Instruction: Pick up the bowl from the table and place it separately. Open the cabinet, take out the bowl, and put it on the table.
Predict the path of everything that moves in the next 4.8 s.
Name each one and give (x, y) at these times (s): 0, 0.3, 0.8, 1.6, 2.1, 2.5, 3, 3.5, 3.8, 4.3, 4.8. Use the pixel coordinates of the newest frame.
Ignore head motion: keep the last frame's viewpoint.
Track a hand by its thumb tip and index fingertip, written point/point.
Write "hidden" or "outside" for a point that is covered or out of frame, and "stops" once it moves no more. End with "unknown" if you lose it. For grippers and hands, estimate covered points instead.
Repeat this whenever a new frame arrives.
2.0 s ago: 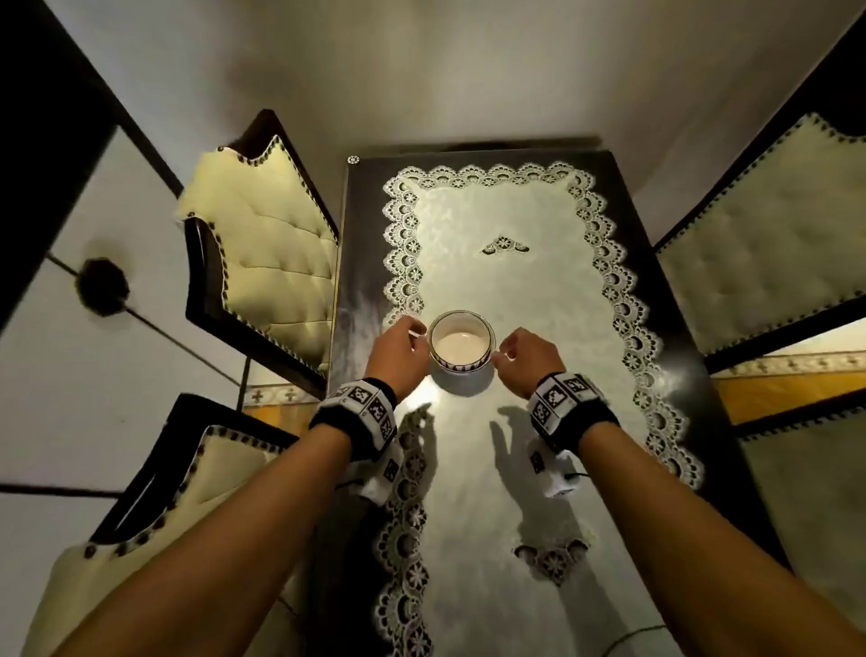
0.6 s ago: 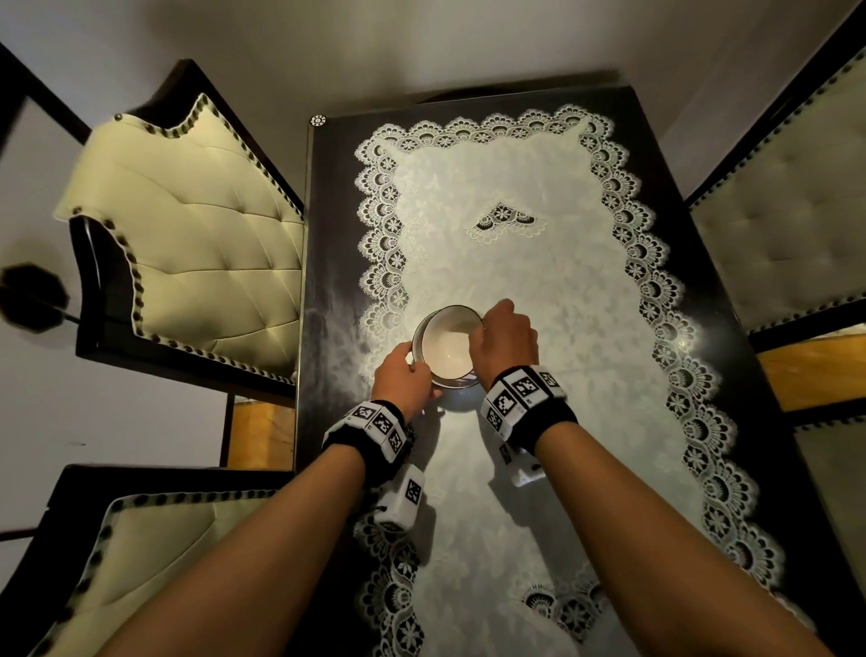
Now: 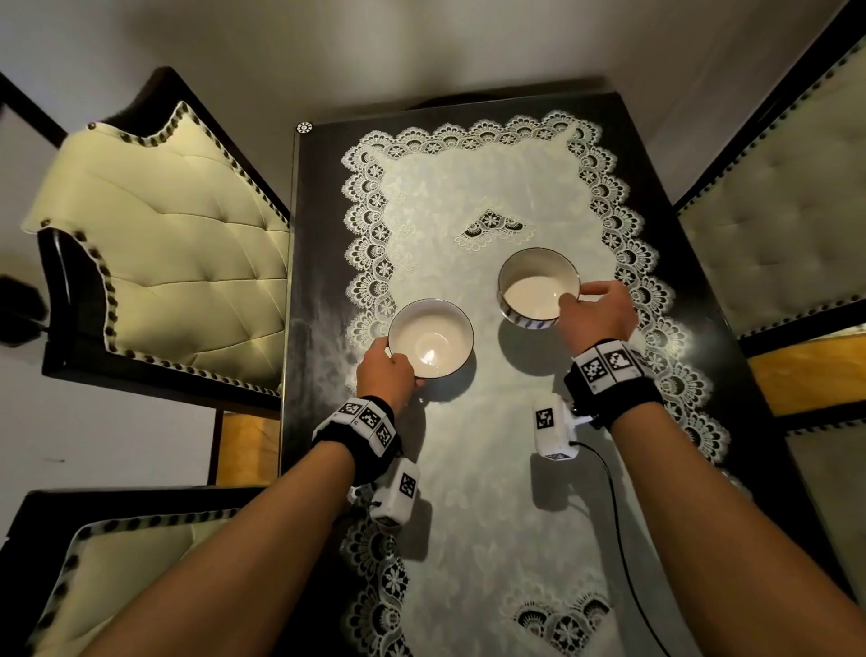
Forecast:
blue-striped white bowl: (537, 287) (530, 389) (453, 484) outside outside outside outside outside hidden hidden hidden
left hand: (395, 358)/(401, 340) (322, 440)/(330, 411) (218, 564)/(222, 520) outside outside outside outside outside outside outside outside
right hand: (571, 295)/(583, 286) (577, 389)/(587, 368) (522, 465)/(532, 429) (104, 594)/(142, 559) outside outside outside outside outside outside outside

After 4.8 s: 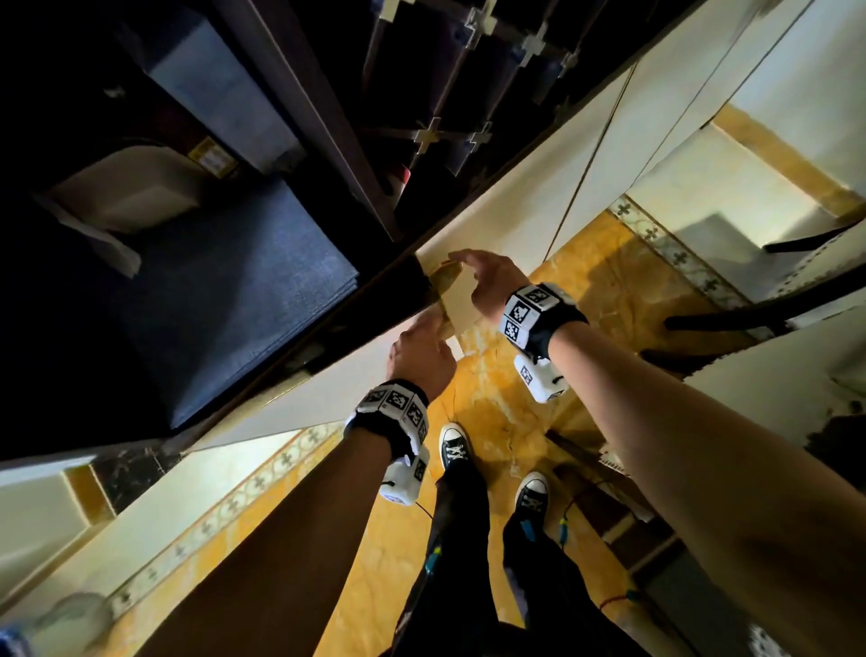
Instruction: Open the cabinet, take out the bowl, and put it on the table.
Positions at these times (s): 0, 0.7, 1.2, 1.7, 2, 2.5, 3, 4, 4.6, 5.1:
stack of bowls with dark rim strokes: hidden (292, 496) (292, 496) (292, 496) (292, 496) (292, 496) (292, 496) (292, 496) (292, 496) (766, 384)
white cabinet door with dark handle: (325, 393) (399, 367) (385, 579) stops
white cabinet door with dark handle: (521, 210) (521, 210) (521, 210) (512, 285) (457, 303) (400, 320) (380, 326) outside stops
left hand: (439, 340)/(443, 310) (511, 438)/(521, 431) (484, 394)/(487, 383) (420, 403)/(404, 355) (390, 420)/(392, 384) (409, 430)/(412, 400) (384, 473)/(382, 458) (363, 405)/(359, 397) (392, 396)/(361, 391) (704, 436)/(619, 382)
right hand: (493, 287)/(455, 253) (531, 393)/(533, 396) (512, 468)/(523, 446) (456, 373)/(447, 348) (441, 382)/(420, 371) (402, 366)/(413, 351) (400, 344)/(410, 322) (406, 347)/(412, 346) (468, 402)/(471, 394) outside/(834, 395)

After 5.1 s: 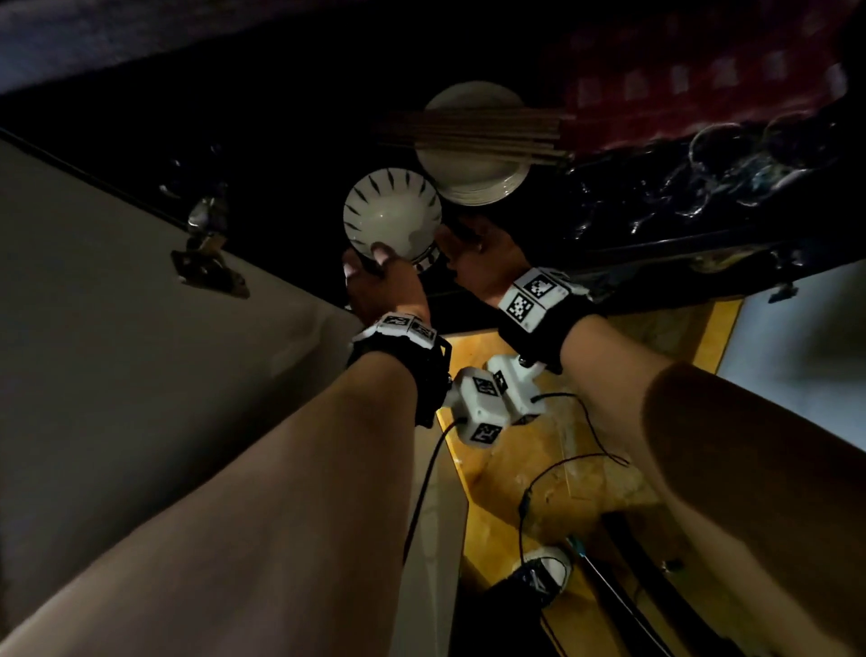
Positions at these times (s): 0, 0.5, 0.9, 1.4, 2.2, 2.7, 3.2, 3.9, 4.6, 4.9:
stack of bowls with dark rim strokes: (392, 217) (651, 207) (767, 285) (752, 338) (692, 349) (617, 352) (419, 329) (354, 320) (394, 329) (394, 329)
left hand: (371, 245)/(343, 245) (610, 238)/(592, 225) (739, 304)/(742, 292) (743, 332)/(741, 314) (690, 341)/(674, 319) (612, 360)/(590, 343) (393, 352)/(379, 332) (341, 341)/(324, 319) (329, 365)/(333, 356) (330, 364)/(334, 359)
right hand: (424, 225)/(444, 224) (679, 229)/(692, 218) (794, 310)/(806, 302) (788, 345)/(777, 346) (740, 362)/(718, 338) (663, 368)/(643, 343) (441, 351)/(446, 318) (369, 323)/(372, 311) (376, 341)/(389, 342) (356, 334)/(359, 337)

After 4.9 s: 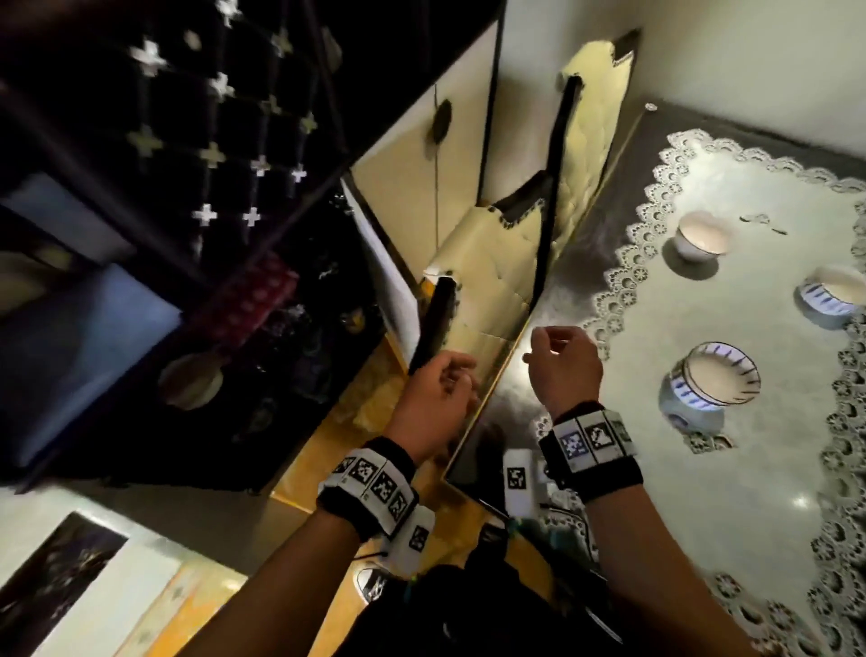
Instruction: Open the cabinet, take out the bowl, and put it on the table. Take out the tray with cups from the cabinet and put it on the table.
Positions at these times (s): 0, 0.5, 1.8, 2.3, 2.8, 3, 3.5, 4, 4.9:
black tray with four glasses: (277, 332) (277, 332) (277, 332) outside hidden hidden hidden hidden hidden
left hand: (465, 376)/(477, 368) (407, 355)/(410, 338) (205, 249)/(147, 198) unknown
right hand: (540, 329)/(539, 335) (457, 306)/(452, 307) (638, 5)/outside unknown

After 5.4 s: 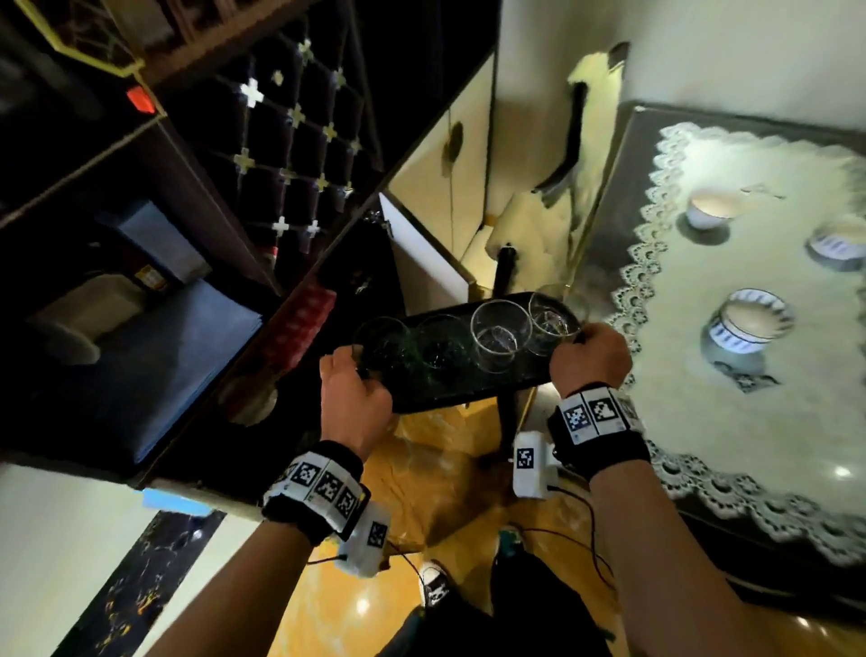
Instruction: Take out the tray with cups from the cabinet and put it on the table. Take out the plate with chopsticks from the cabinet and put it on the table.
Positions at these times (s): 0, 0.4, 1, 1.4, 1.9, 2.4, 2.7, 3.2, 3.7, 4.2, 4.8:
black tray with four glasses: (467, 355) (344, 396) outside outside (49, 545) (15, 557) (15, 557) (15, 557) hidden hidden hidden
bunch of wooden chopsticks: (248, 392) (248, 392) (248, 392) (248, 392) (248, 392) (248, 392) (248, 392) (248, 392) (248, 392) (248, 392) outside
left hand: (369, 381)/(364, 352) (250, 435)/(246, 403) outside outside (48, 613)/(46, 597) (104, 596)/(105, 587) (110, 592)/(113, 585) (86, 599)/(83, 594) (26, 584)/(22, 579) outside outside
right hand: (575, 346)/(572, 336) (502, 350)/(500, 335) (121, 484)/(142, 458) (86, 494)/(104, 478) (148, 467)/(151, 456) (188, 507)/(195, 506) (156, 534)/(166, 537) (125, 564)/(134, 562) (80, 547)/(83, 548) (44, 530)/(55, 530) (11, 524)/(29, 513)

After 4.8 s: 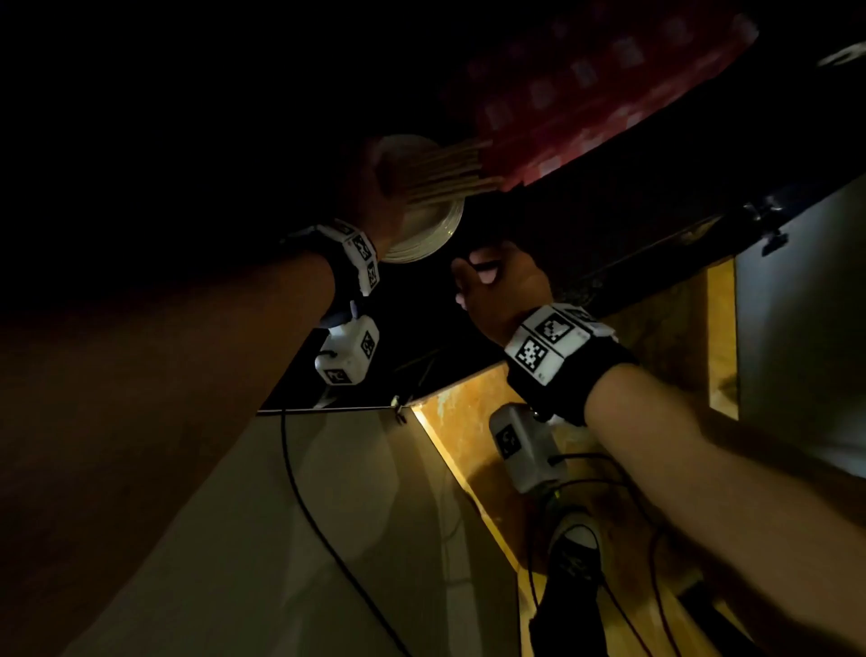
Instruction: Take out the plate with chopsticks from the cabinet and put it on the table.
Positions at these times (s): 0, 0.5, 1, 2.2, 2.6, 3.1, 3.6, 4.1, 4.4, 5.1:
stack of small white plates: (409, 198) (416, 219) (463, 220) hidden hidden hidden hidden hidden hidden hidden
bunch of wooden chopsticks: (426, 176) (428, 194) (468, 198) hidden hidden hidden hidden hidden hidden hidden
left hand: (402, 167)/(401, 144) (395, 209)/(389, 195) (428, 168)/(399, 177) unknown
right hand: (456, 258)/(470, 259) (433, 259)/(459, 247) (499, 245)/(526, 241) unknown

